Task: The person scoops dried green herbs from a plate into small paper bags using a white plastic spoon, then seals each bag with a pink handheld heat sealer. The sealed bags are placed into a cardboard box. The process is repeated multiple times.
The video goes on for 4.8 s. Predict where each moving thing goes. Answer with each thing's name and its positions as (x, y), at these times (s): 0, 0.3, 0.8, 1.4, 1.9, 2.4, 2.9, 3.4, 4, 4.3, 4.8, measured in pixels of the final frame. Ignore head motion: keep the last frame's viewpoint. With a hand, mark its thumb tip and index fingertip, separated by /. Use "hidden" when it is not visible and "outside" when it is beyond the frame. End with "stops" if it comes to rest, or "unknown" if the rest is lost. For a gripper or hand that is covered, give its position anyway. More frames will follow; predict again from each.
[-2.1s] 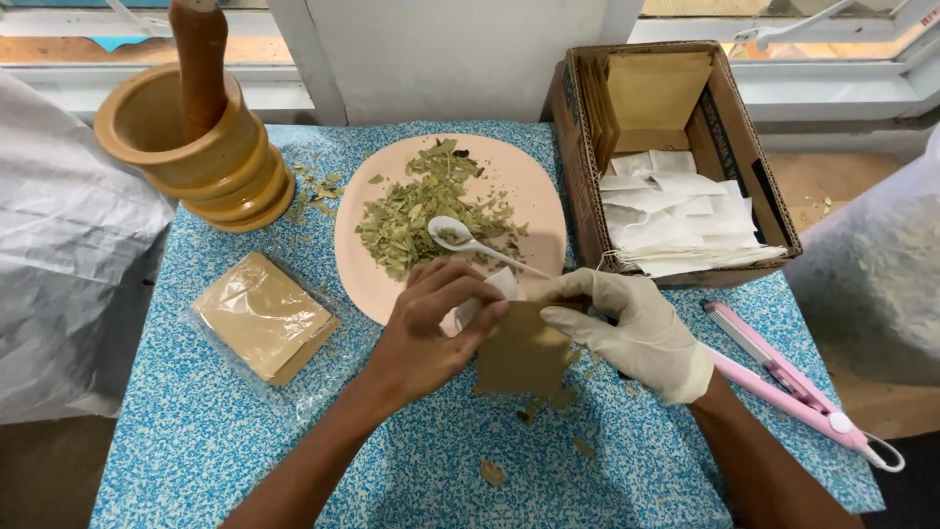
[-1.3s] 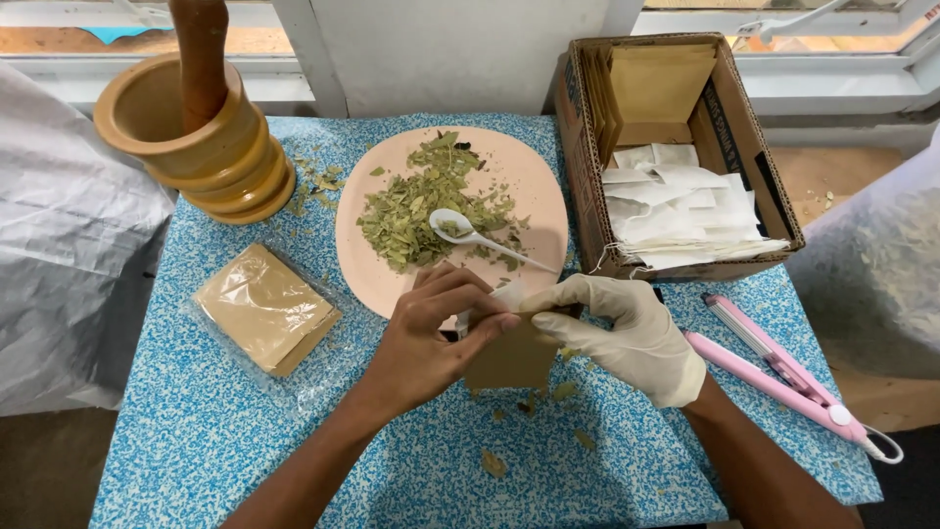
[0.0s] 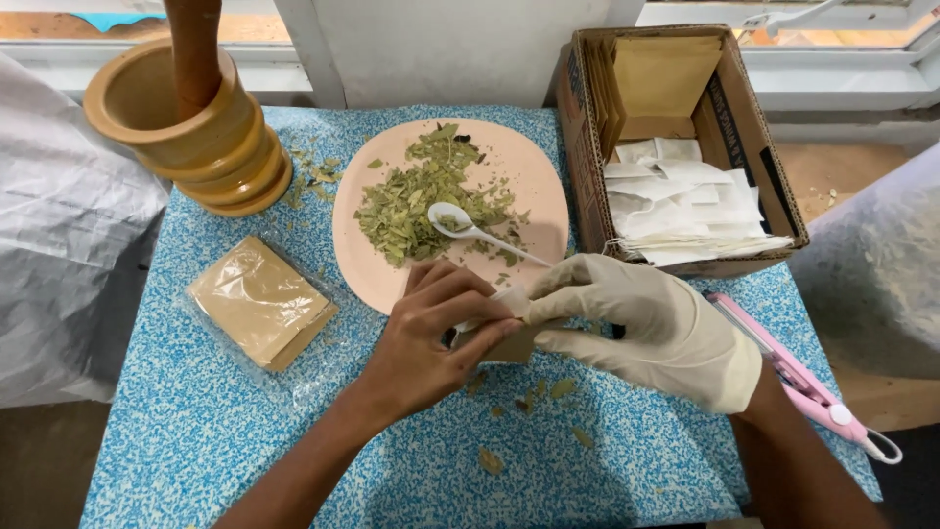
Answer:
brown paper pouch: (507, 338) (513, 336) (512, 325) (511, 334) (519, 395) (502, 417) (522, 412) (547, 254) (542, 272) (536, 276) (541, 258)
white filled tea bag: (496, 306) (495, 286) (481, 292) (483, 291) (504, 301) (501, 309) (489, 297) (463, 297) (446, 296) (449, 259) (434, 282)
left hand: (513, 334)/(511, 318) (510, 333)/(509, 294) (502, 316)/(495, 301) (507, 323)/(501, 305) (515, 329)/(520, 312) (512, 329)/(516, 318) (499, 307)/(502, 304) (491, 291)/(483, 290) (479, 289)/(468, 296) (460, 268)/(458, 271) (470, 280)/(465, 277)
right hand: (543, 343)/(520, 322) (549, 332)/(537, 310) (555, 333)/(538, 313) (559, 330)/(542, 291) (547, 338)/(535, 332) (548, 350)/(533, 345) (551, 370)/(530, 367) (589, 252)/(589, 225) (580, 276)/(576, 251) (562, 276)/(552, 251) (601, 259)/(590, 250)

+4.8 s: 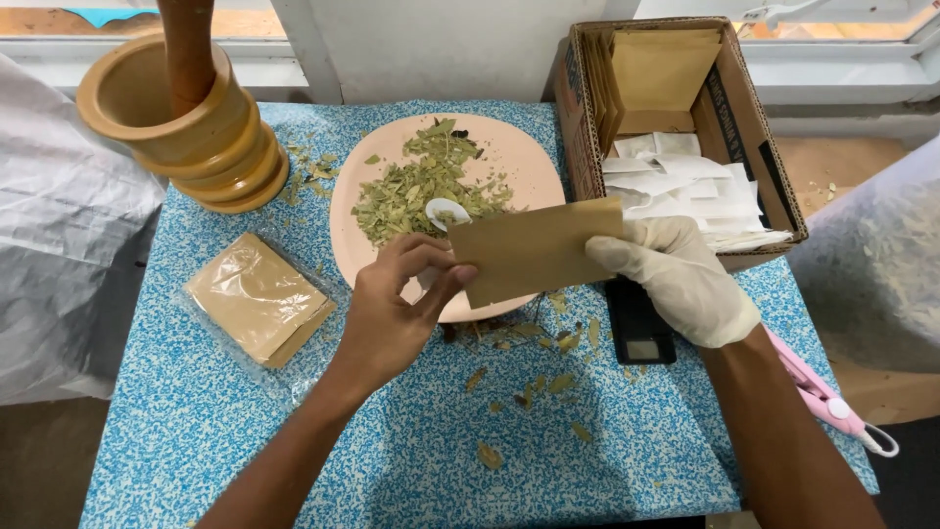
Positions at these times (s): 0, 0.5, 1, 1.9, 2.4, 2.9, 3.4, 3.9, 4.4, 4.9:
brown paper pouch: (539, 251) (536, 260) (540, 249) (541, 249) (552, 280) (499, 324) (493, 320) (488, 313) (479, 305) (471, 305)
white filled tea bag: (432, 276) (442, 283) (454, 299) (457, 302) (449, 245) (508, 259) (509, 263) (501, 255) (494, 245) (496, 243)
left hand: (468, 274)/(463, 271) (462, 266)/(458, 267) (472, 278)/(463, 277) (473, 279)/(467, 291) (451, 253)/(452, 258) (544, 403)/(513, 274) (528, 372)/(505, 282) (529, 359)/(502, 275) (530, 345)/(495, 259) (521, 346)/(498, 258)
right hand: (599, 252)/(589, 243) (562, 275)/(554, 258) (573, 263)/(554, 256) (584, 255)/(560, 256) (620, 239)/(598, 254) (537, 270)/(491, 309) (522, 386)/(483, 346) (555, 331)/(520, 313) (534, 310)/(509, 290) (539, 339)/(501, 317)

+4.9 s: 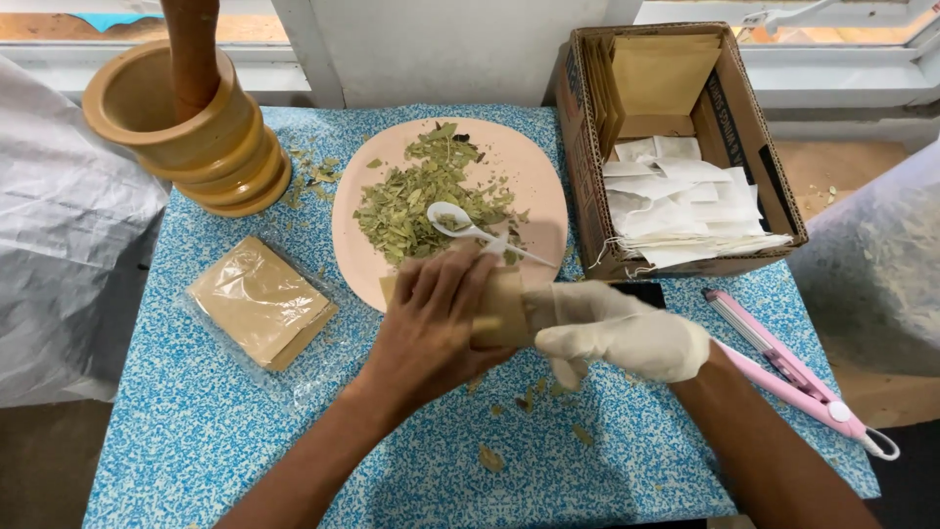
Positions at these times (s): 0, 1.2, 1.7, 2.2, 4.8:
brown paper pouch: (470, 309) (461, 318) (476, 332) (439, 297) (459, 314)
white filled tea bag: (495, 247) (507, 264) (531, 254) (556, 244) (536, 307)
left hand: (520, 350)/(497, 262) (525, 346)/(510, 275) (518, 380)/(538, 307) (516, 322)/(475, 251) (520, 385)/(505, 280)
right hand: (538, 342)/(500, 320) (531, 378)/(468, 334) (534, 298)/(522, 276) (542, 241)/(553, 219) (455, 287)/(437, 275)

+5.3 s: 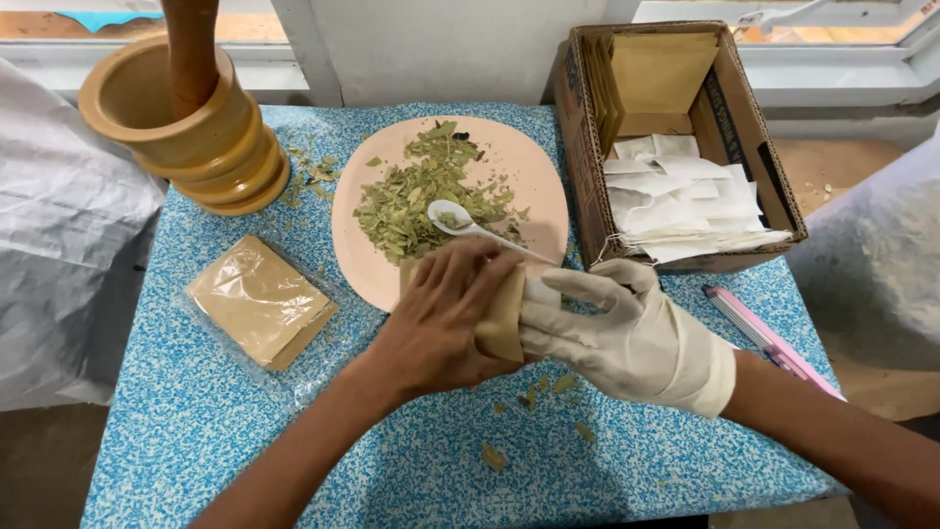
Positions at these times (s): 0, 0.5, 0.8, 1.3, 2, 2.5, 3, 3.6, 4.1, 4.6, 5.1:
brown paper pouch: (473, 306) (492, 301) (498, 297) (534, 303) (538, 305) (516, 290) (490, 302) (489, 307) (503, 318) (512, 334) (510, 319)
left hand: (530, 371)/(519, 264) (547, 366)/(540, 261) (552, 361)/(546, 258) (583, 369)/(581, 280) (583, 361)/(582, 278) (572, 341)/(563, 246) (549, 358)/(523, 253) (497, 287)/(469, 225) (511, 292)/(494, 274) (507, 286)/(482, 316) (489, 290)/(487, 295)
right hand: (575, 367)/(594, 286) (564, 325)/(527, 333) (570, 353)/(589, 265) (613, 321)/(586, 240) (613, 321)/(613, 235) (611, 315)/(609, 272) (567, 341)/(550, 290) (500, 289)/(493, 274) (478, 313)/(485, 284) (506, 292)/(516, 288) (513, 284)/(521, 282)

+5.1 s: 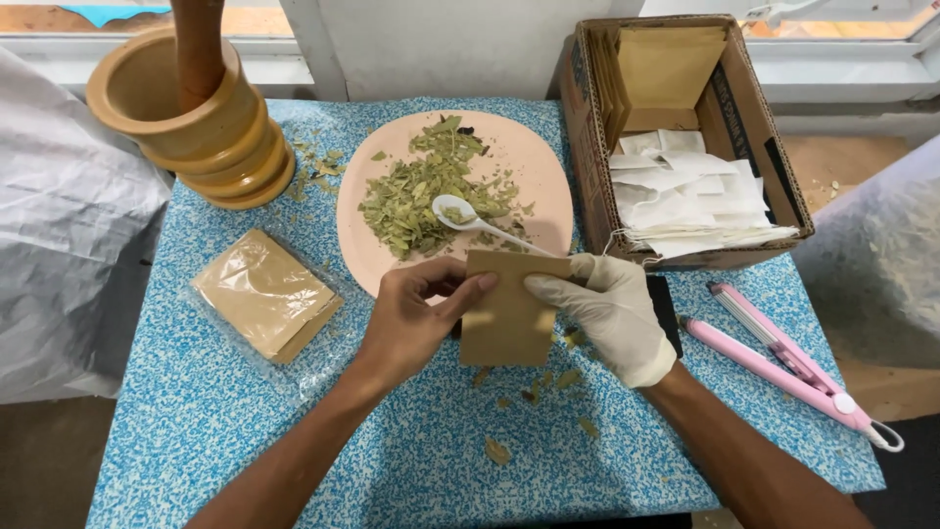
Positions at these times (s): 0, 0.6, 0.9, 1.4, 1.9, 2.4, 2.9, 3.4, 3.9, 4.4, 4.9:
brown paper pouch: (513, 309) (504, 298) (506, 299) (516, 305) (509, 312) (520, 326) stops
pink handheld heat sealer: (781, 361) (771, 362) (774, 360) (744, 347) (594, 279) (598, 302) (601, 310) stops
left hand: (491, 279)/(490, 285) (482, 275)/(489, 268) (484, 276)/(491, 269) (495, 288)/(503, 275) (496, 293)/(507, 278) (505, 298)/(519, 285) (515, 311)/(524, 298) stops
right hand: (515, 274)/(523, 272) (692, 358)/(719, 291) (745, 374)/(777, 319) (693, 369)/(724, 273) (571, 308)/(560, 212) (558, 330)/(550, 253) (564, 332)/(565, 268) (562, 337)/(567, 279) (557, 332)/(568, 281) stops

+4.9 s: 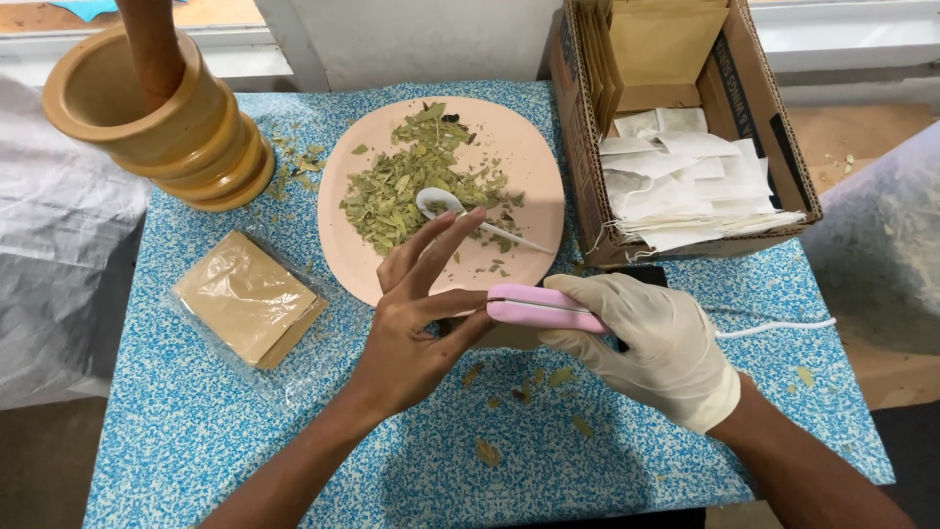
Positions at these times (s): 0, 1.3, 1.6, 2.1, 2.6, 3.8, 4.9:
brown paper pouch: (510, 328) (516, 307) stops
pink handheld heat sealer: (583, 313) (599, 298) stops
left hand: (498, 316)/(507, 297) (494, 311)/(496, 294) (488, 304)/(498, 294) (490, 305)/(498, 294) (488, 307)/(493, 297) stops
right hand: (546, 337)/(558, 288) (562, 322)/(573, 266) (567, 315)/(578, 267) (574, 309)/(579, 266) (570, 318)/(576, 264) stops

